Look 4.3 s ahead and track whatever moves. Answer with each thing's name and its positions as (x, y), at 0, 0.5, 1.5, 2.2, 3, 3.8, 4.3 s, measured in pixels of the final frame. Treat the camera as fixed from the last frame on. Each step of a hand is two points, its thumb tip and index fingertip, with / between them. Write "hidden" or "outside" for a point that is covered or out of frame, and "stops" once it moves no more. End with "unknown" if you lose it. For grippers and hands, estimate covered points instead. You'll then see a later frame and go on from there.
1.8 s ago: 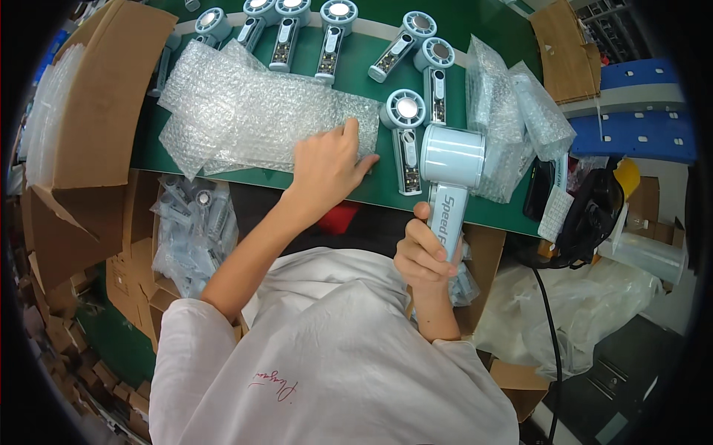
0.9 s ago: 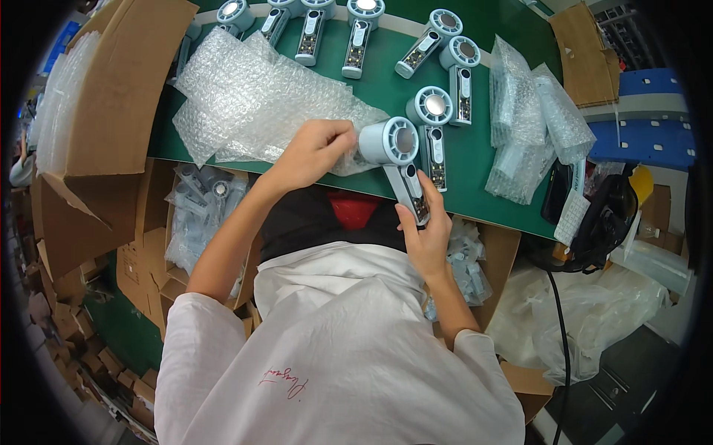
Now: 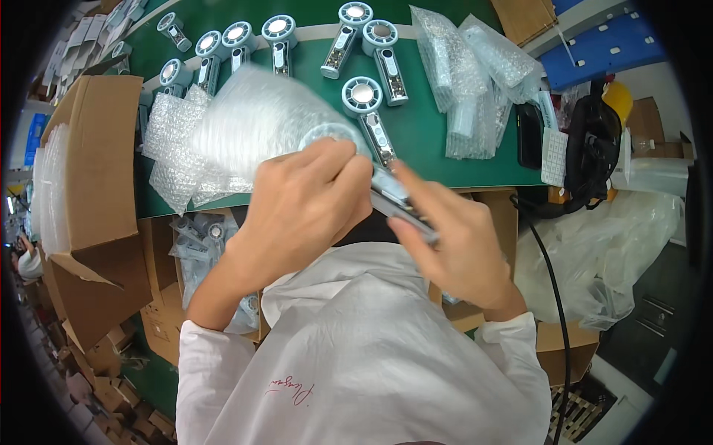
light blue handheld fan: (373, 178) (494, 257) hidden hidden hidden hidden hidden
bubble wrap bag: (267, 125) (491, 234) hidden hidden hidden hidden hidden
stack of bubble wrap bags: (189, 150) (189, 150) (189, 150) (189, 150) (189, 150) (189, 150) (208, 149)
bubble-wrapped fan: (440, 56) (440, 56) (440, 56) (472, 56) (455, 259) hidden hidden
bubble-wrapped fan: (501, 58) (501, 58) (501, 61) (494, 57) (473, 263) hidden hidden
bunch of bubble-wrapped fans: (476, 117) (476, 117) (476, 117) (495, 138) (478, 280) hidden hidden
left hand: (351, 181)/(343, 186) (492, 310)/(493, 308) (452, 61)/(478, 72) (488, 28)/(505, 31) (483, 247)/(491, 248) (412, 257)/(418, 249) (178, 182)/(156, 175)
right hand: (412, 223)/(407, 169) (488, 284)/(483, 276) (446, 205)/(466, 182) (496, 162)/(500, 156) (484, 283)/(485, 280) (450, 232)/(445, 226) (252, 146)/(248, 112)

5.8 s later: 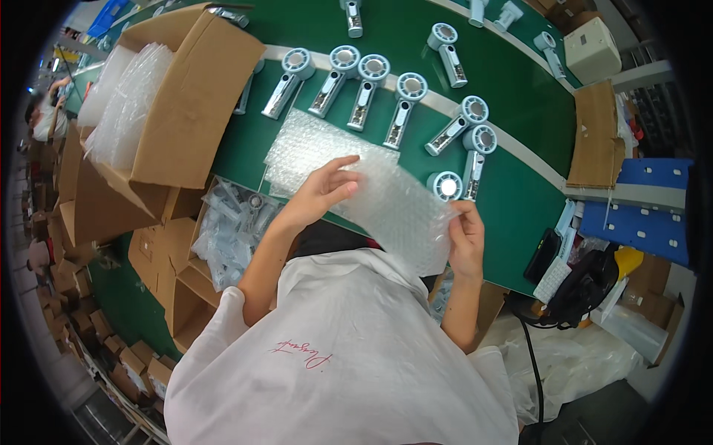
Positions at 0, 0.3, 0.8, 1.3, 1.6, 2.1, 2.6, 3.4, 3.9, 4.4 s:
light blue handheld fan: (448, 52) (448, 52) (469, 62) (497, 198) (484, 219) (425, 192) (361, 190) (353, 188) (414, 192) (530, 283)
bubble wrap bag: (399, 214) (352, 190) (311, 138) (304, 140) (310, 136) (302, 138) (296, 134) (298, 132) (398, 130) (523, 253)
left hand: (351, 189)/(355, 167) (290, 181)/(282, 167) (337, 179)/(336, 170) (323, 181)/(327, 169) (331, 173)/(334, 164) (325, 175)/(328, 167) (324, 172)/(328, 167) (327, 166)/(335, 158) (388, 234)/(410, 229) (500, 300)/(514, 296)
right hand: (443, 220)/(442, 204) (472, 177)/(473, 149) (475, 73)/(480, 69) (494, 222)/(470, 205) (471, 247)/(453, 234) (434, 226)/(422, 200) (369, 221)/(383, 189) (369, 218)/(369, 189) (437, 231)/(432, 209) (545, 290)/(545, 283)

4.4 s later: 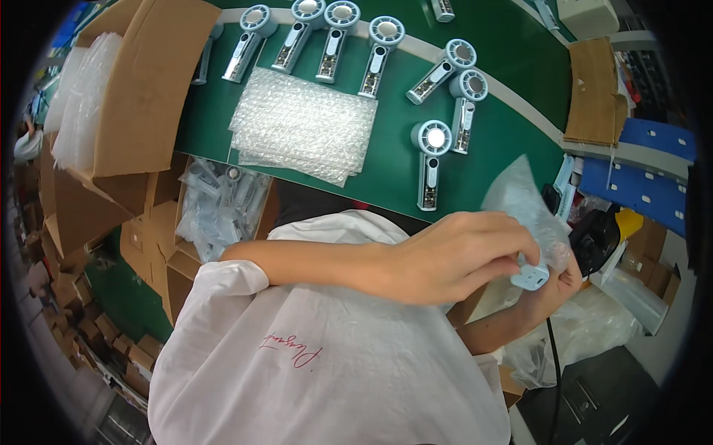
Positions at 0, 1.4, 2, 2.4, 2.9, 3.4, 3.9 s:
light blue handheld fan: (533, 245) (543, 141) stops
light blue handheld fan: (442, 9) (442, 9) (520, 25) (476, 183) (425, 149) (362, 163) (351, 157)
bubble wrap bag: (524, 211) (543, 138) stops
bubble wrap bag: (304, 122) (304, 122) (310, 121) (314, 120) (301, 126) (291, 125) (290, 126)
left hand: (503, 270)/(519, 265) (354, 149)/(345, 146) (346, 153)/(339, 152) (343, 147)/(339, 148) (335, 144)/(330, 155) (327, 136)/(323, 150) (350, 163)/(342, 168)
right hand: (550, 254)/(550, 246) (506, 58)/(515, 43) (522, 74)/(507, 66) (453, 208)/(428, 187) (443, 200)/(417, 171) (382, 194)/(388, 158) (387, 192)/(384, 148)

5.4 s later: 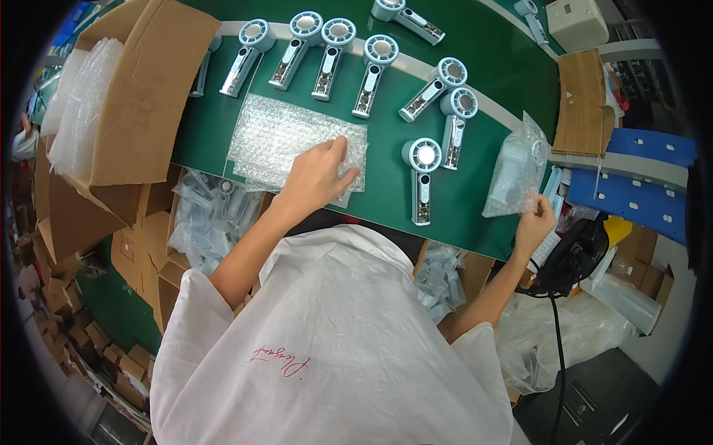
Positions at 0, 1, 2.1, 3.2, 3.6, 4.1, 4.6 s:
light blue handheld fan: (513, 176) (494, 183) stops
light blue handheld fan: (408, 19) (435, 23) (365, 168) (391, 164) (414, 256) (527, 184) (520, 221)
bubble wrap bag: (515, 172) (493, 183) stops
bubble wrap bag: (299, 139) (299, 146) (291, 146) (353, 111) (410, 228) (525, 183) (520, 221)
left hand: (348, 167)/(335, 163) (338, 156)/(331, 160) (331, 156)/(327, 160) (349, 202)/(345, 205) (402, 245)/(390, 243) (348, 197)/(338, 192) (351, 178)/(351, 169)
right hand: (525, 197)/(525, 198) (451, 39)/(456, 29) (374, 203)/(383, 169) (408, 196)/(397, 165) (420, 251)/(416, 268) (542, 196)/(532, 192) (528, 243)/(528, 228)

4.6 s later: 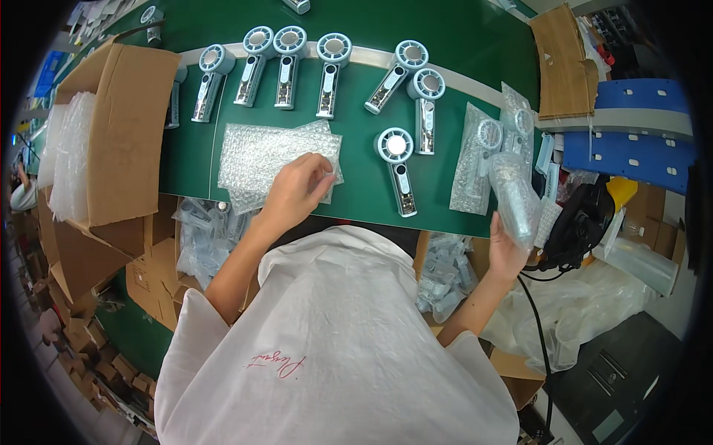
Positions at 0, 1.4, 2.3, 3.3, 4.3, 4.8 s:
light blue handheld fan: (514, 198) (513, 144) stops
light blue handheld fan: (296, 6) (350, 97) (379, 195) (381, 185) (314, 177) (289, 178)
bubble wrap bag: (514, 198) (514, 142) stops
bubble wrap bag: (278, 159) (257, 163) (273, 152) (255, 150) (269, 161) (262, 155)
left hand: (330, 181)/(327, 172) (342, 183)/(327, 166) (317, 178)/(311, 174) (230, 162)/(219, 147) (272, 160)/(276, 163) (282, 186)/(282, 187)
right hand: (527, 220)/(525, 204) (495, 200)/(518, 180) (370, 223)/(369, 183) (375, 211)/(369, 175) (333, 205)/(326, 174) (326, 201)/(319, 168)

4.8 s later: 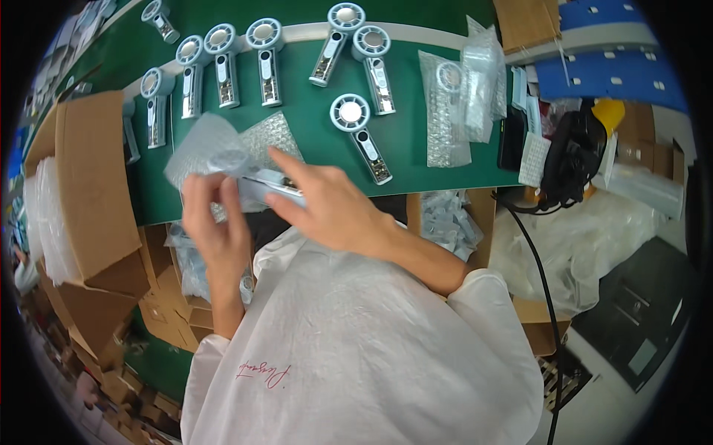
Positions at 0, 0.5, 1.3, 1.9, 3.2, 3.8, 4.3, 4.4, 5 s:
light blue handheld fan: (446, 108) (446, 108) (446, 108) (469, 106) (500, 267) (455, 253) hidden hidden hidden
light blue handheld fan: (480, 83) (480, 83) (480, 93) (478, 92) (517, 253) (461, 249) hidden hidden hidden
light blue handheld fan: (251, 176) (290, 162) (454, 177) (486, 77) hidden hidden hidden hidden hidden
light blue handheld fan: (160, 20) (160, 20) (160, 20) (160, 20) (160, 20) (160, 20) outside outside (380, 90)
bubble wrap bag: (444, 109) (444, 109) (444, 109) (467, 109) (501, 269) (455, 253) hidden hidden hidden
bubble wrap bag: (480, 80) (480, 80) (481, 91) (478, 92) (518, 253) (461, 249) hidden hidden hidden
bubble wrap bag: (217, 161) (250, 132) (431, 168) (500, 79) hidden hidden hidden hidden hidden
left hand: (242, 186)/(242, 188) (212, 116)/(221, 106) (469, 100)/(458, 102) (528, 50)/(524, 40) (522, 206)/(528, 197) outside outside outside (351, 145)/(329, 114)
right hand: (292, 189)/(276, 157) (393, 207)/(376, 149) (462, 130)/(486, 110) (476, 107)/(483, 93) (523, 261)/(525, 246) (470, 277)/(472, 274) (450, 262)/(452, 254) (448, 260)/(450, 253) (436, 244)/(433, 236)

